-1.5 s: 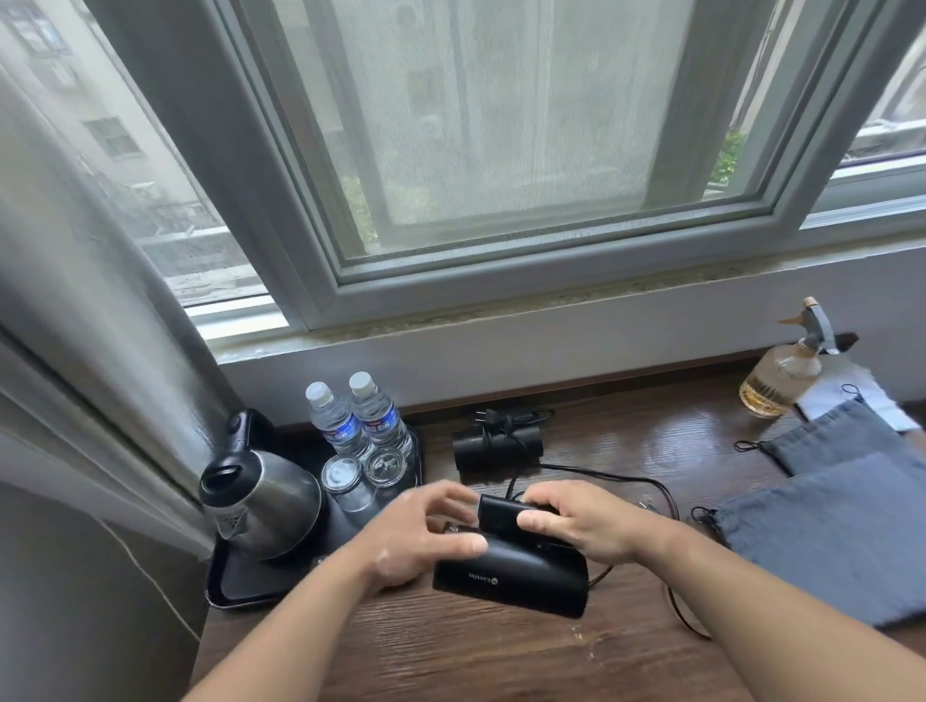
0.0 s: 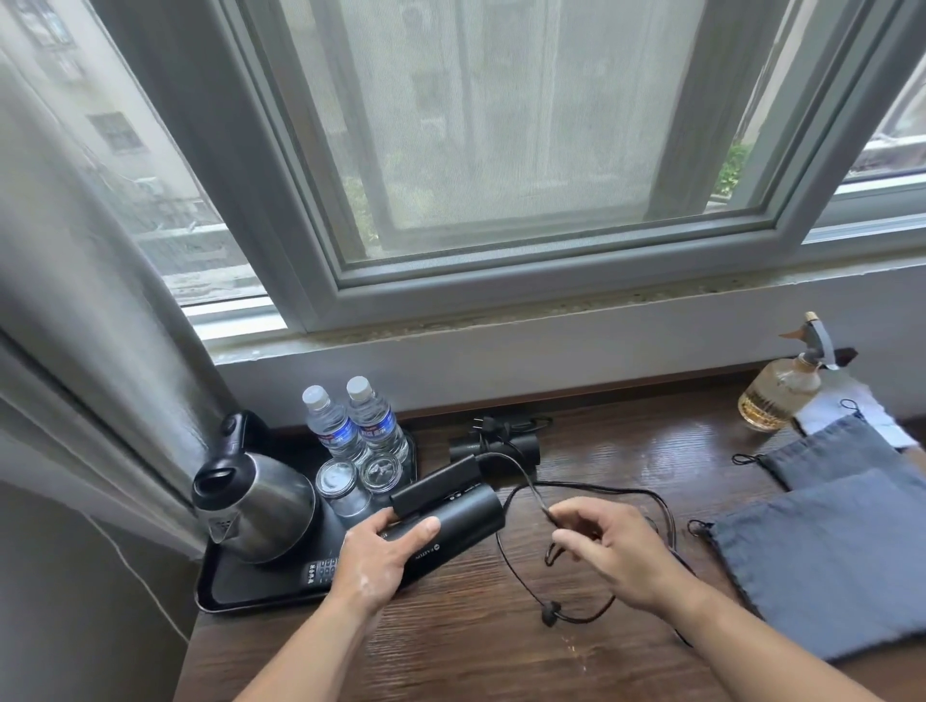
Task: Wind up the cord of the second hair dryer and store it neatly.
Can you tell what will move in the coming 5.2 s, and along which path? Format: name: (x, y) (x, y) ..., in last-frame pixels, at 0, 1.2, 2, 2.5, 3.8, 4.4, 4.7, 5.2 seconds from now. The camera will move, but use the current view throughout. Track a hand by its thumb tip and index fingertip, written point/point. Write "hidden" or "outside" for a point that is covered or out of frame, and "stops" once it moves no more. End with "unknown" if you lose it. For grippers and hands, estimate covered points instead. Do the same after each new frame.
large black folding hair dryer: (441, 521) (467, 485) (465, 523) (480, 570) (468, 490) stops
left hand: (448, 524)/(429, 511) (461, 509)/(447, 483) (442, 539)/(447, 493) (455, 584)/(463, 546) (461, 506)/(451, 490) (460, 527)/(452, 491) (457, 529)/(449, 491) (467, 531)/(449, 491)
right hand: (551, 538)/(545, 529) (494, 573)/(528, 539) (553, 499)/(563, 511) (526, 433)/(531, 446) (470, 567)/(477, 569) (473, 582)/(476, 579) (482, 617)/(479, 588) (476, 616)/(473, 587)

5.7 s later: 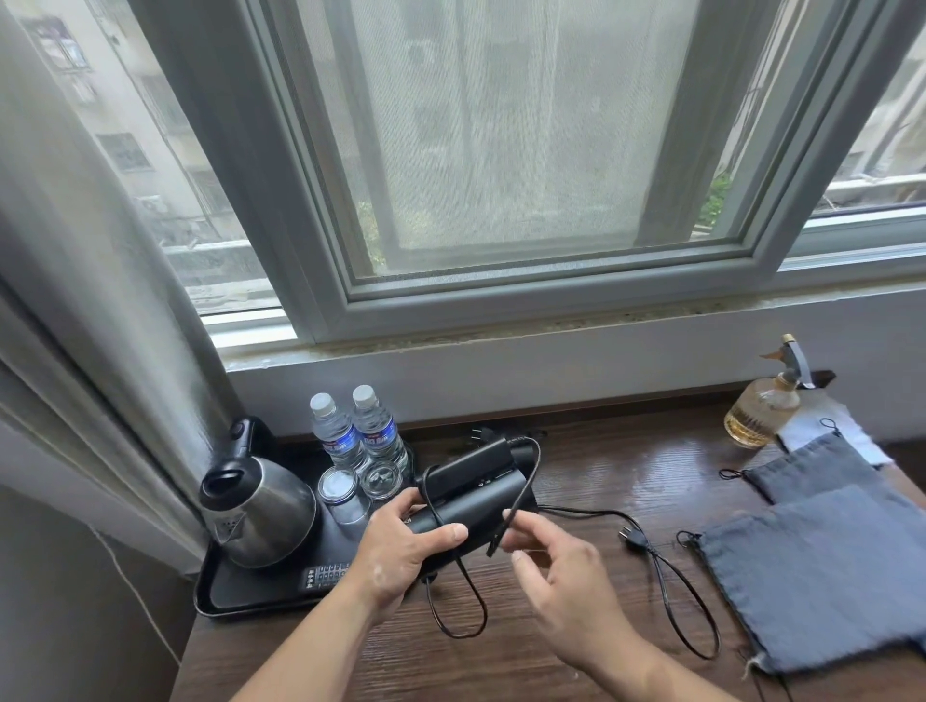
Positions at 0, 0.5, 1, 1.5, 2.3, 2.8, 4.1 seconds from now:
large black folding hair dryer: (470, 502) (478, 508) (479, 513) (478, 509) (465, 504) (467, 577) (433, 534)
left hand: (470, 540)/(453, 499) (475, 537)/(459, 503) (480, 558)/(460, 511) (467, 536)/(457, 498) (439, 527)/(448, 480) (427, 580)/(455, 530) (427, 553)/(419, 532)
right hand: (519, 556)/(494, 530) (489, 571)/(473, 550) (476, 578)/(467, 561) (491, 590)/(479, 565) (511, 606)/(525, 607) (533, 553)/(542, 549) (488, 491)/(474, 502)

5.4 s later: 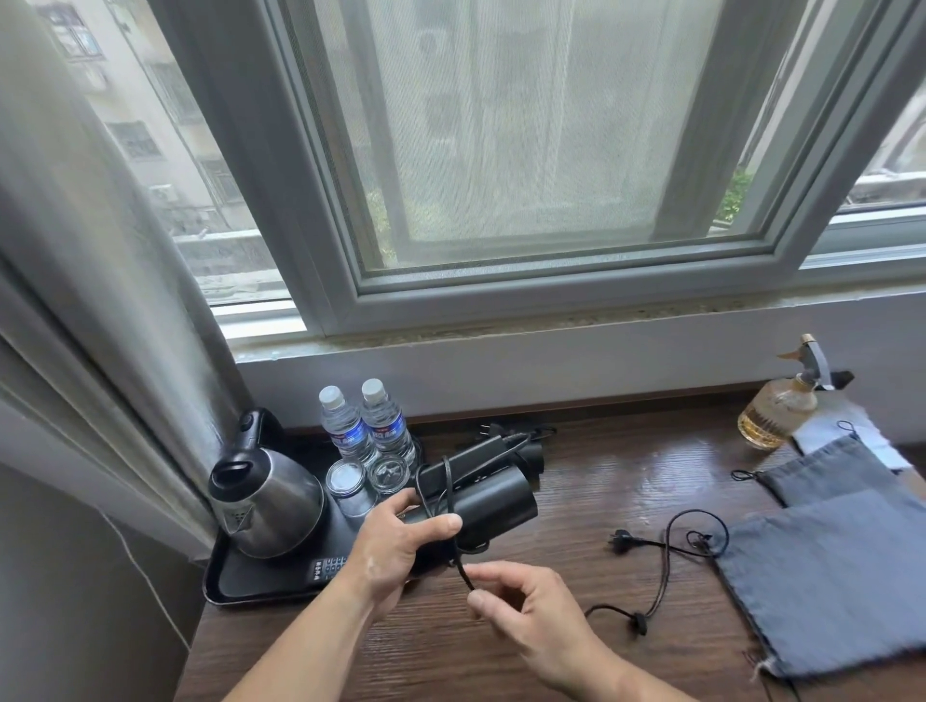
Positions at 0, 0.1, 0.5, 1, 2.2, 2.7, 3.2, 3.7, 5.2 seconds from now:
large black folding hair dryer: (470, 499) (470, 499) (468, 521) (488, 580) (458, 525) (471, 488) (475, 491) (471, 502) (465, 590)
left hand: (467, 531)/(454, 502) (461, 529)/(451, 498) (451, 544)/(456, 504) (460, 602)/(477, 547) (459, 543)/(441, 516) (465, 511)/(452, 504) (479, 517)/(458, 497) (456, 515)/(455, 487) (450, 603)/(447, 566)
right hand: (469, 597)/(456, 577) (471, 610)/(468, 604) (523, 627)/(539, 637) (550, 571)/(578, 568) (504, 481)/(488, 484) (488, 552)/(473, 532) (476, 564)/(466, 534) (493, 616)/(525, 625) (532, 488)/(547, 483)

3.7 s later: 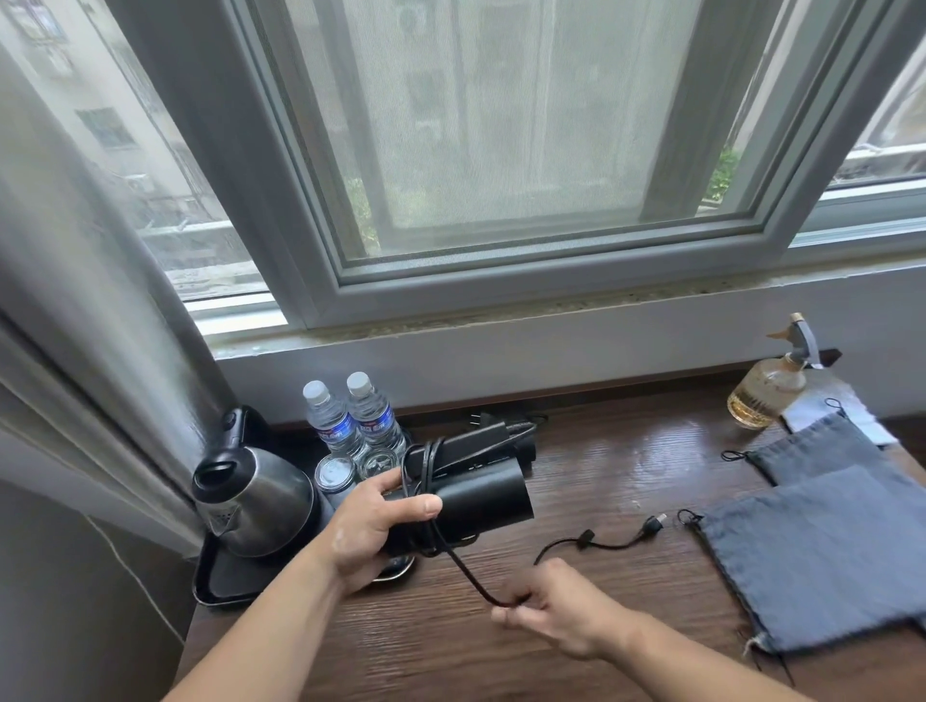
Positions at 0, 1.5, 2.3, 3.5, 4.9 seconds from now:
large black folding hair dryer: (462, 495) (458, 584) (465, 505) (462, 512) (482, 564)
left hand: (445, 510)/(444, 481) (442, 599)/(439, 560) (468, 520)/(450, 513) (447, 521)/(447, 503) (465, 592)/(465, 538)
right hand: (487, 609)/(519, 616) (523, 479)/(538, 473) (472, 533)/(458, 507) (539, 574)/(541, 574) (562, 509)/(567, 471)

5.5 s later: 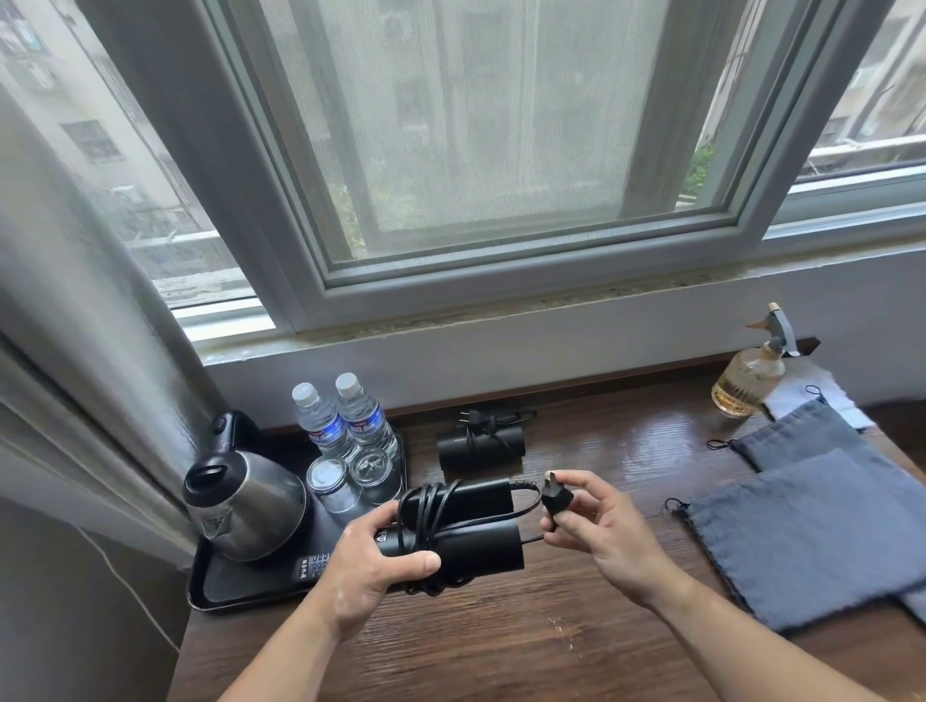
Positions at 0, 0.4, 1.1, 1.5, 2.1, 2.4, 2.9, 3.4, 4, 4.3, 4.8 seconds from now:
large black folding hair dryer: (456, 536) (458, 541) (467, 543) (473, 548) (473, 546) (473, 547) (475, 551) (484, 540) (491, 539) (491, 547) (499, 547)
left hand: (446, 566)/(436, 519) (447, 576)/(439, 530) (456, 574)/(443, 529) (462, 578)/(450, 534) (471, 575)/(442, 532) (467, 577)/(436, 535) (467, 585)/(448, 538) (482, 572)/(451, 521) (486, 569)/(450, 514) (473, 583)/(462, 536) (493, 578)/(476, 542)
right hand: (555, 518)/(547, 483) (543, 530)/(524, 496) (537, 527)/(530, 482) (537, 526)/(548, 514) (515, 526)/(531, 507) (525, 513)/(541, 499) (531, 516)/(549, 505) (534, 528)/(551, 515) (568, 486)/(582, 495) (575, 477)/(576, 498) (564, 488)/(559, 501)

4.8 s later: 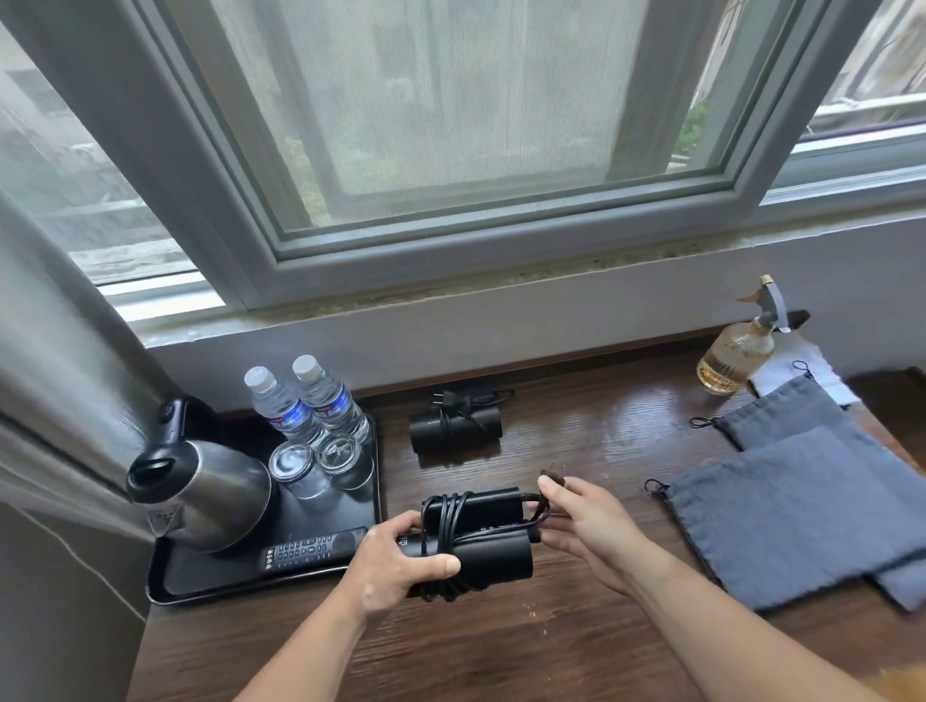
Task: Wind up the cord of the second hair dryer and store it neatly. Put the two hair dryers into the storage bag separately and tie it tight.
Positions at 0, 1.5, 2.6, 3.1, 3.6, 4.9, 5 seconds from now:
large black folding hair dryer: (467, 543) (478, 498) stops
wide gray drawstring bag: (784, 515) (784, 515) (784, 515) (784, 515) (780, 518) (682, 524) (682, 524)
left hand: (461, 574)/(445, 534) (427, 497)/(420, 487) (434, 561)/(430, 543) (616, 537)/(603, 525) (701, 546)/(680, 534) (577, 547)/(594, 531) (572, 538)/(584, 529)
right hand: (538, 478)/(533, 491) (530, 482)/(540, 468) (583, 557)/(591, 535) (769, 555)/(770, 536) (874, 505)/(881, 484) (613, 569)/(627, 554) (590, 564)/(614, 551)

